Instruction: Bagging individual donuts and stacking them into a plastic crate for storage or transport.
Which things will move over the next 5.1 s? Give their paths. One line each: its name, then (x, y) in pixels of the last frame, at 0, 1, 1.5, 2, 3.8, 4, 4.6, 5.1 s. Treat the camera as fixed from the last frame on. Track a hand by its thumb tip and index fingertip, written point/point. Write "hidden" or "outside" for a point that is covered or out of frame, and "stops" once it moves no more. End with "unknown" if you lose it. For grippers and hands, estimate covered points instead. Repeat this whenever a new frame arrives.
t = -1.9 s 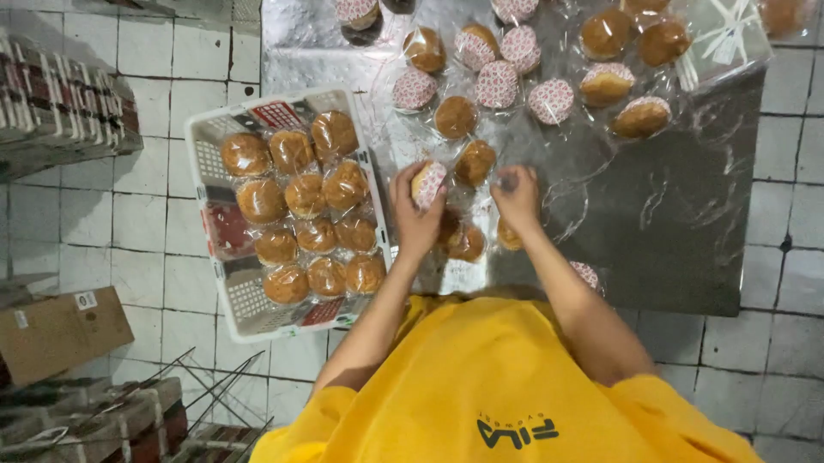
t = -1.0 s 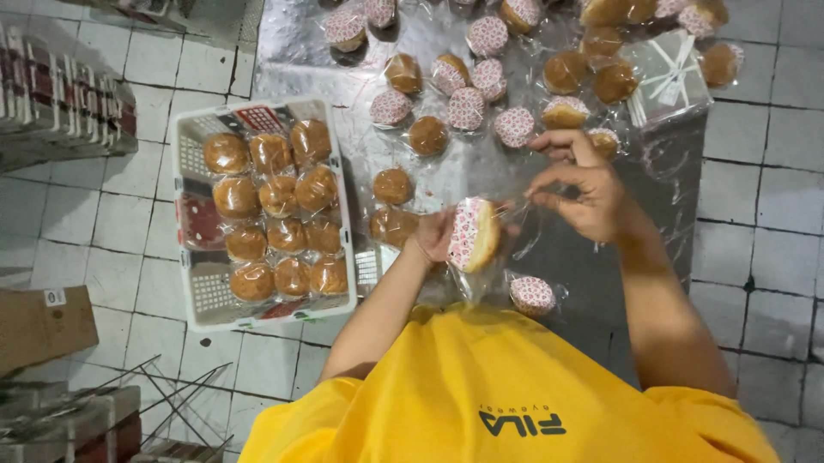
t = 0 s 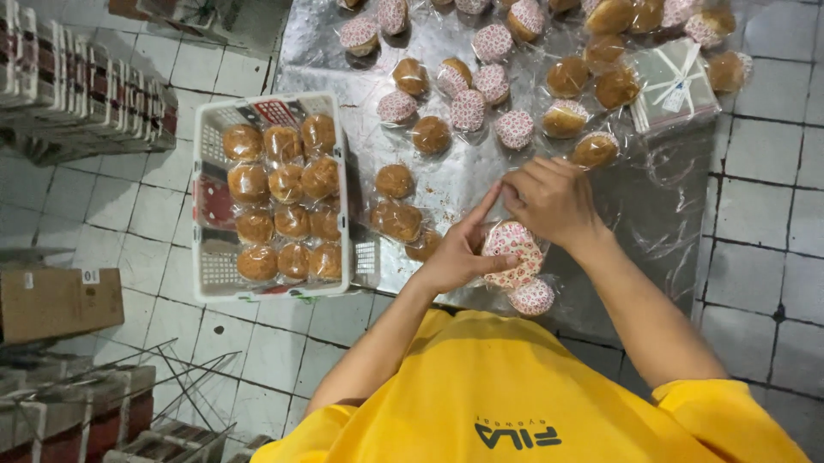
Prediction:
bagged donut in floral paper cup: (511, 252) (511, 263) (527, 276) (523, 267) (501, 239) (511, 215) (548, 243) (552, 184)
left hand: (515, 266)/(500, 176) (516, 271)/(508, 200) (528, 282)/(526, 205) (525, 273)/(528, 199) (499, 227)/(505, 205) (519, 215)/(507, 183) (538, 174)/(540, 181) (533, 168)/(534, 172)
right hand: (506, 184)/(504, 185) (515, 213)/(517, 203) (568, 175)/(567, 174) (530, 202)/(532, 199) (610, 274)/(628, 255) (519, 248)/(538, 213) (593, 209)/(583, 189) (601, 180)/(603, 184)

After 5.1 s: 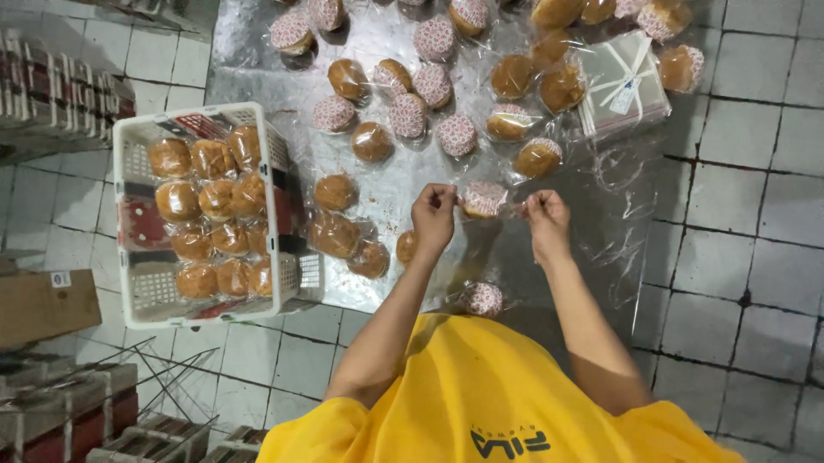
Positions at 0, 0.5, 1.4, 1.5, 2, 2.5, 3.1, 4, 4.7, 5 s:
bagged donut in floral paper cup: (483, 201) (486, 223) (408, 189) (393, 207) (378, 213) stops
bagged donut in floral paper cup: (537, 157) (537, 157) (530, 160) (535, 162) (460, 215) (371, 250) (282, 292) (340, 258) (418, 263) (455, 216)
left hand: (453, 191)/(455, 195) (463, 202)/(462, 208) (424, 202)/(415, 183) (419, 222)/(408, 192) (462, 237)/(437, 197) (373, 285)/(372, 216) (274, 296)/(294, 228) (341, 253)/(333, 200) (399, 199)/(405, 202) (430, 196)/(429, 193)
right hand: (531, 197)/(532, 201) (528, 209)/(530, 211) (530, 184)/(526, 154) (540, 189)/(539, 146) (484, 219)/(483, 197) (382, 240)/(392, 210) (277, 238)/(282, 227) (516, 278)/(515, 256) (447, 234)/(448, 218) (481, 203)/(493, 204)

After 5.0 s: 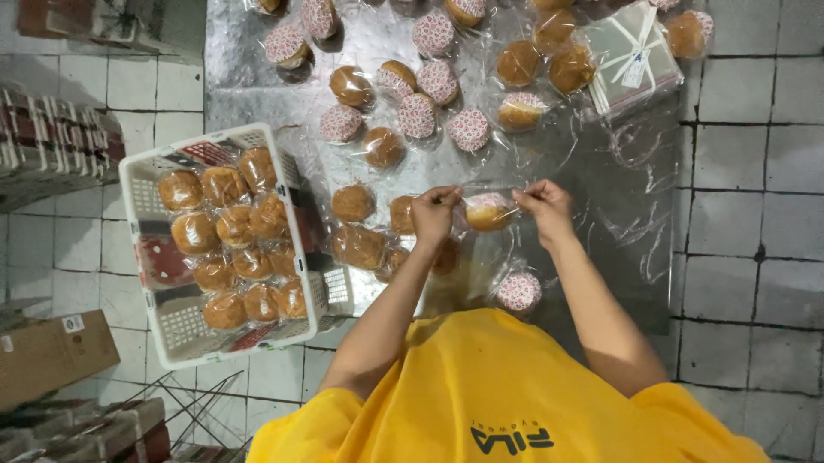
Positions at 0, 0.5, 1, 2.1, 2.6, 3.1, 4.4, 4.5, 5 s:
bagged donut in floral paper cup: (487, 211) (465, 212) (445, 188) (440, 182) stops
bagged donut in floral paper cup: (469, 129) (469, 129) (467, 143) (402, 256) (415, 283) (406, 260) (510, 226) (503, 216) (492, 205)
bagged donut in floral paper cup: (520, 111) (520, 111) (520, 111) (520, 111) (520, 111) (520, 111) (520, 111) (520, 111) (513, 126)
left hand: (459, 193)/(458, 191) (451, 194)/(449, 191) (464, 184)/(444, 167) (393, 277)/(379, 216) (400, 304)/(381, 223) (402, 264)/(392, 219) (495, 217)/(496, 225) (495, 204)/(496, 210) (520, 228)/(502, 194)
right hand: (512, 194)/(524, 195) (494, 215)/(496, 208) (454, 144)/(470, 128) (418, 239)/(421, 226) (405, 217)/(408, 219) (550, 256)/(553, 243) (530, 235)/(535, 226) (524, 228)/(523, 218) (511, 146)/(522, 111)

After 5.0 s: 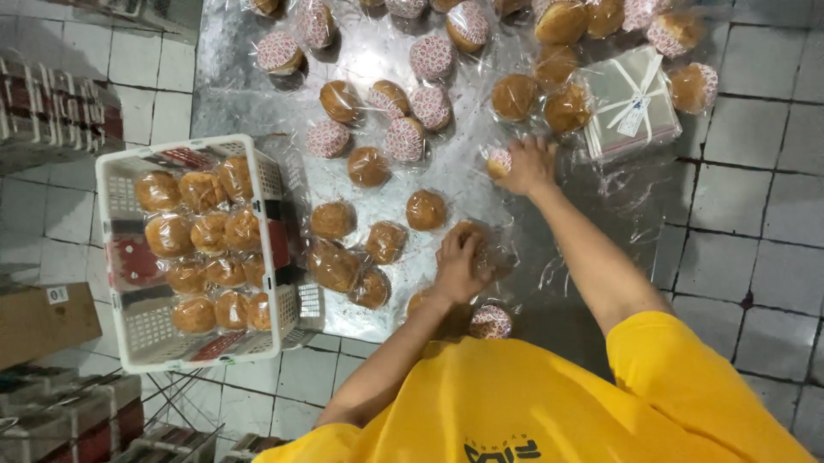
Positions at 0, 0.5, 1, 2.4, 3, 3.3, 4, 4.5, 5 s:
bagged donut in floral paper cup: (503, 162) (446, 261) (368, 321) (384, 302) (404, 284) (423, 262) (365, 220) (344, 230) (348, 225)
bagged donut in floral paper cup: (368, 166) (368, 166) (368, 166) (368, 166) (368, 166) (368, 166) (368, 166) (358, 174) (400, 239)
left hand: (494, 273)/(481, 235) (446, 274)/(426, 224) (342, 342)/(334, 265) (351, 311)/(351, 252) (366, 243)/(375, 244) (369, 226)/(375, 230) (330, 222)/(324, 210) (330, 235)/(304, 203) (373, 273)/(354, 210)
right hand: (499, 183)/(513, 149) (450, 280)/(479, 242) (344, 280)/(341, 271) (499, 282)/(513, 263) (394, 304)/(401, 268) (437, 225)/(451, 230) (395, 221)/(389, 211) (339, 192)/(354, 160) (416, 263)/(425, 231)

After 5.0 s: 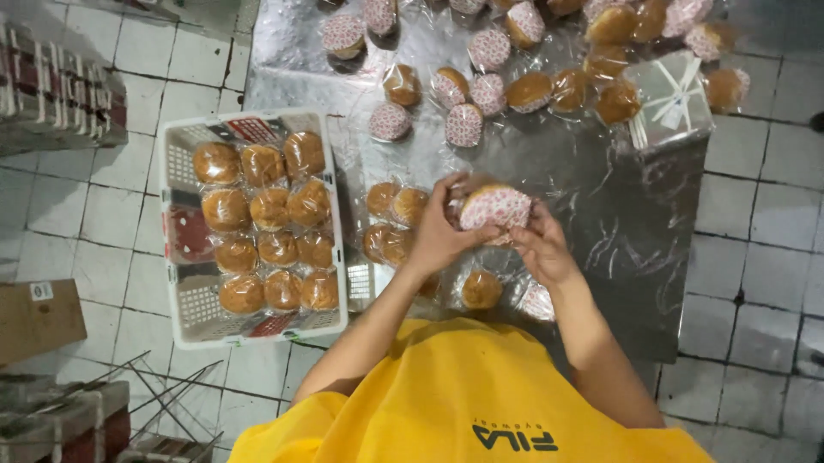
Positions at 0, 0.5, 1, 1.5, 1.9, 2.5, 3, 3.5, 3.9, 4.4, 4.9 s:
bagged donut in floral paper cup: (494, 210) (487, 243) (492, 275) (464, 254) (522, 231) (514, 217) (480, 202) (432, 171) stops
bagged donut in floral paper cup: (463, 125) (463, 125) (463, 125) (463, 125) (463, 125) (463, 125) (463, 125) (466, 125) (496, 206) (506, 254) (499, 282)
left hand: (492, 232)/(464, 176) (501, 269)/(485, 198) (495, 286)/(470, 208) (462, 242)/(458, 210) (533, 238)/(506, 195) (501, 184)/(500, 179) (475, 185)/(463, 186) (460, 199)/(449, 172) (494, 225)/(485, 185) (474, 224)/(499, 208) (506, 320)/(490, 217)
right hand: (514, 232)/(519, 203) (566, 214)/(570, 201) (487, 207)/(493, 205) (581, 257)/(590, 234) (526, 245)/(531, 220) (552, 191)/(565, 195) (508, 201)/(511, 199) (460, 125)/(475, 133) (509, 212)/(511, 189) (540, 236)/(530, 225) (543, 227)/(530, 227)

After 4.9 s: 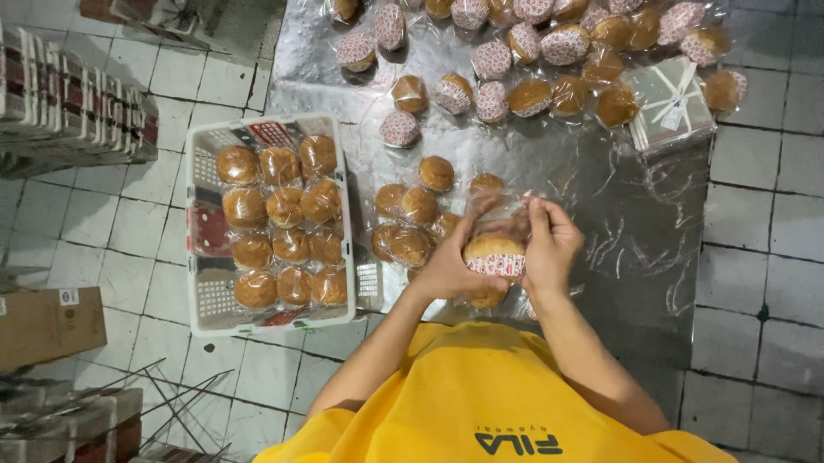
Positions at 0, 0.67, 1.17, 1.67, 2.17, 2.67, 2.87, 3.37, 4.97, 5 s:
bagged donut in floral paper cup: (496, 255) (505, 266) (510, 245) (566, 225) (552, 225) (514, 209) (485, 165) (475, 150) (465, 176) (465, 176)
bagged donut in floral paper cup: (530, 96) (530, 96) (530, 96) (530, 96) (530, 96) (530, 96) (530, 96) (527, 119) (475, 260) (477, 256)
left hand: (502, 288)/(486, 194) (506, 283)/(499, 201) (501, 238)/(488, 191) (562, 205)/(539, 155) (527, 168)/(526, 167) (495, 198)/(499, 214) (484, 173)/(472, 163) (511, 178)/(488, 138) (477, 251)/(476, 203) (483, 250)/(476, 201)
right hand: (537, 202)/(525, 202) (514, 199)/(519, 199) (606, 263)/(603, 236) (576, 235)/(562, 201) (588, 183)/(597, 184) (528, 222)/(533, 217) (539, 168)/(538, 157) (525, 129)/(536, 109) (593, 246)/(603, 236) (591, 247)/(594, 237)

